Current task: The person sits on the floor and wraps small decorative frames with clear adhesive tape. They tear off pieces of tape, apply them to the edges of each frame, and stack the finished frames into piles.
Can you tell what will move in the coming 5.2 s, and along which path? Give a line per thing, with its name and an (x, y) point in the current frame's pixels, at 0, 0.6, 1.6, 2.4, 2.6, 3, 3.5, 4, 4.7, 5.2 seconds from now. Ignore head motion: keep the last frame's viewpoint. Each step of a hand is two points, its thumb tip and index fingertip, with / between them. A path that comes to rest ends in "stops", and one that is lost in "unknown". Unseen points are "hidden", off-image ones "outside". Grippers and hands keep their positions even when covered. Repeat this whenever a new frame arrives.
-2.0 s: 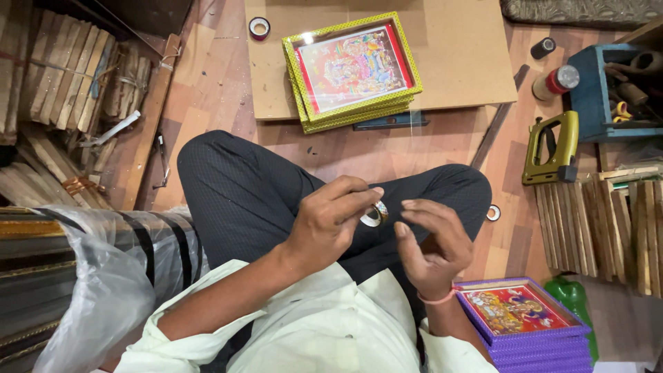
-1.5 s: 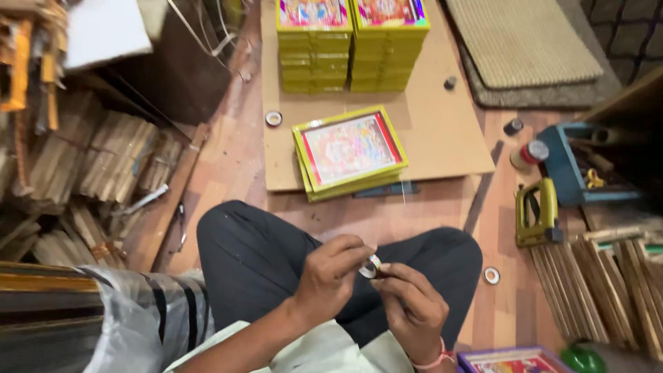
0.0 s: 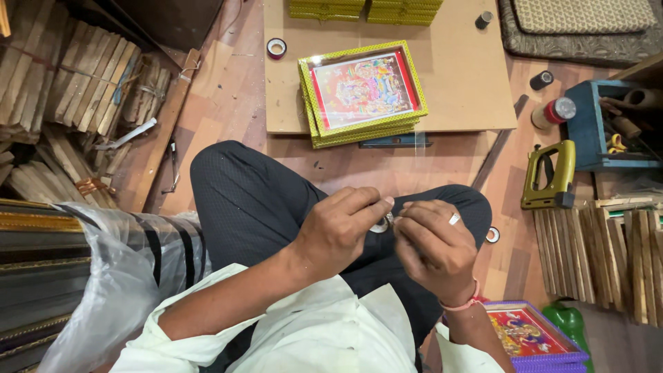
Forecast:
roll of shiny gold tape: (381, 222) (375, 216) (347, 162) (307, 134) (307, 134) (307, 137) (309, 135) (309, 135) (312, 133) (320, 126)
left hand: (366, 218)/(388, 200) (371, 212)/(376, 197) (350, 167)/(343, 165) (328, 134)/(309, 144) (328, 134)/(309, 144) (327, 134)/(310, 138) (327, 132)/(322, 129) (325, 132)/(321, 128) (325, 131)/(319, 128) (331, 131)/(322, 127)
right hand: (398, 227)/(401, 220) (402, 221)/(410, 211) (380, 157)/(379, 155) (427, 116)/(428, 117) (427, 118)/(432, 117) (418, 120)/(428, 115) (427, 115)/(432, 114) (428, 118)/(434, 116) (397, 122)/(444, 119) (431, 128)/(433, 128)

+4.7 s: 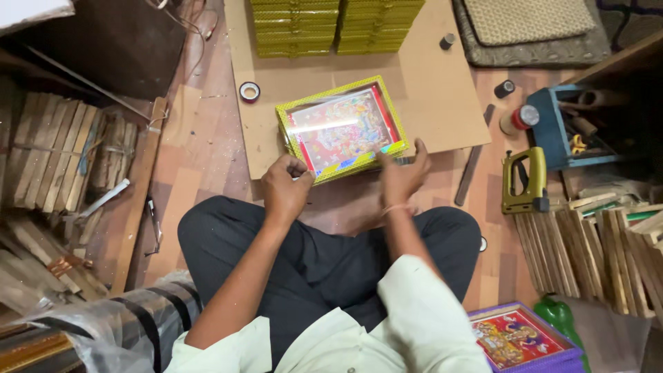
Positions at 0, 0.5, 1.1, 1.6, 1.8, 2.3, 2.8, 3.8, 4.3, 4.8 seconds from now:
yellow-bordered picture frame: (343, 130) (343, 126) (341, 129) (341, 129) (341, 129) (340, 128) (340, 128) (328, 131) stops
roll of shiny gold tape: (297, 176) (304, 168) (307, 176) (307, 180) (307, 182) (308, 187) hidden hidden (327, 226) (335, 224)
small clear glass cutting strip: hidden (409, 169) (337, 191) (334, 194) (334, 194) (348, 190) (435, 135) (431, 129) stops
left hand: (310, 172)/(303, 170) (316, 172)/(306, 168) (315, 178)/(306, 173) (318, 181)/(312, 173) (317, 181)/(312, 175) (312, 172)/(310, 166) (328, 213)/(327, 174) (310, 201)/(293, 184) (339, 231)/(321, 185) (350, 229)/(331, 188)
right hand: (378, 151)/(423, 144) (410, 150)/(412, 150) (338, 192)/(337, 169) (335, 194)/(332, 172) (334, 195)/(331, 172) (359, 187)/(363, 165) (419, 135)/(440, 128) (373, 168)/(376, 155) (387, 185)/(384, 175) (357, 211)/(353, 208)

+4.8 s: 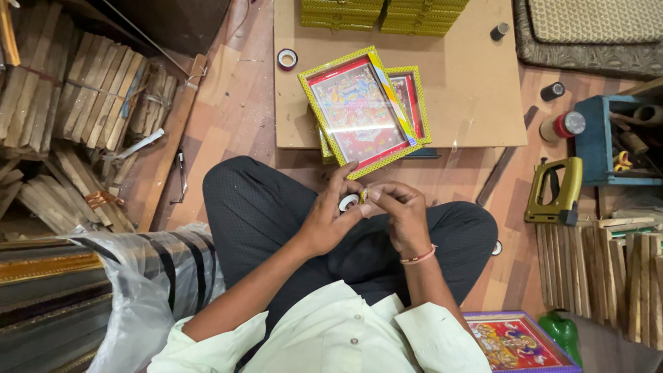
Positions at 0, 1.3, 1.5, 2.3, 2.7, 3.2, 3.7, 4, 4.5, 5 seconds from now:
roll of shiny gold tape: (351, 202) (332, 180) (332, 179) (334, 178) (335, 179) (335, 181) (336, 173) (331, 161) (331, 168) (336, 172)
small clear glass cutting strip: (455, 151) (455, 151) (455, 151) (455, 151) (455, 151) (455, 151) (455, 151) (468, 136) (378, 184) (367, 182)
left hand: (365, 209)/(353, 166) (352, 174)/(340, 166) (351, 174)/(340, 166) (351, 173)/(344, 169) (350, 173)/(343, 170) (349, 174)/(343, 171) (350, 171)/(340, 167) (346, 165)/(338, 160) (347, 171)/(339, 164) (348, 171)/(344, 164)
right hand: (375, 193)/(372, 189) (417, 148)/(419, 149) (418, 148)/(420, 149) (415, 145)/(420, 141) (416, 145)/(419, 141) (398, 151)/(419, 146) (442, 145)/(454, 146) (449, 140)/(460, 140) (375, 180)/(383, 154) (362, 180)/(363, 157)

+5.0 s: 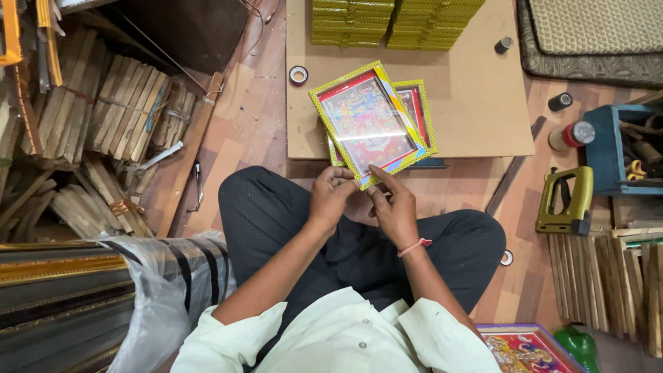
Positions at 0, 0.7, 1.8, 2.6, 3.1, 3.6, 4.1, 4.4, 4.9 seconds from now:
roll of shiny gold tape: (345, 182) (341, 188) hidden (345, 195) (356, 196) (347, 197) (328, 178) stops
small clear glass cutting strip: (374, 191) (372, 192) hidden hidden (476, 132) stops
left hand: (356, 181)/(353, 174) (347, 172)/(350, 168) (315, 127)/(312, 124) (340, 189)/(336, 164) (366, 204)/(358, 160) (366, 200)/(357, 192) (342, 177)/(326, 187) (343, 180)/(325, 191) (344, 182)/(326, 193)
right hand: (371, 190)/(371, 167) (372, 190)/(373, 168) (399, 160)/(406, 149) (444, 140)/(449, 126) (387, 193)/(378, 187) (377, 190)/(374, 189) (436, 150)/(439, 149) stops

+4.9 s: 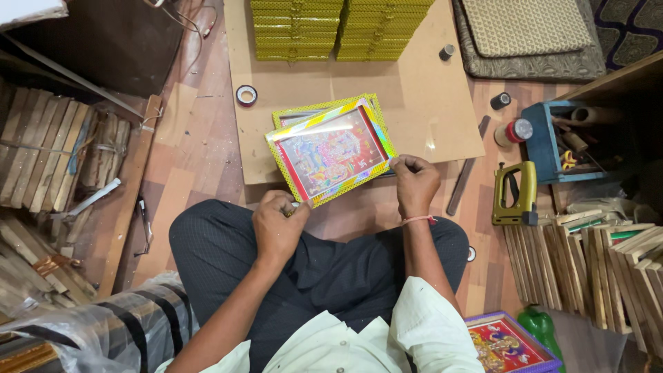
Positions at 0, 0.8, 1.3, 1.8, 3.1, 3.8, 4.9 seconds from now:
small clear glass cutting strip: (431, 138) (431, 138) (431, 138) (431, 138) hidden (383, 181) (324, 213)
left hand: (307, 204)/(289, 217) (307, 202)/(289, 215) (307, 201)/(293, 195) (304, 200)/(296, 196) (301, 194)/(285, 182) (298, 191)/(284, 180) (298, 190)/(295, 185)
right hand: (395, 160)/(398, 159) (392, 161)/(402, 154) (397, 156)/(399, 152) (397, 156)/(399, 153) (430, 152)/(434, 155) (375, 191)/(383, 168) (322, 202)/(322, 180)

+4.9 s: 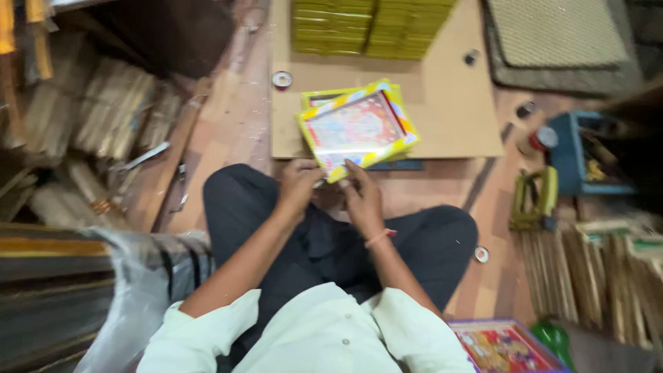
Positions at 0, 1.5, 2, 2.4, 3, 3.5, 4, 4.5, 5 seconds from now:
roll of shiny gold tape: (316, 181) (293, 117) (320, 157) (342, 191) (343, 193) (325, 182) stops
small clear glass cutting strip: (343, 183) (441, 147) (434, 141) stops
left hand: (322, 171)/(320, 166) (310, 115)/(296, 109) (321, 182)/(320, 169) (346, 197)/(344, 162) (354, 199)/(344, 192) (345, 181)/(328, 184) (347, 180)/(332, 175) stops
right hand: (343, 183)/(345, 163) (437, 144)/(455, 138) (389, 167)/(394, 156) (383, 188)/(384, 178) (362, 192)/(361, 190) (406, 169)/(408, 168) (408, 165)/(411, 166) (407, 163)/(416, 162) (408, 161)/(410, 159)

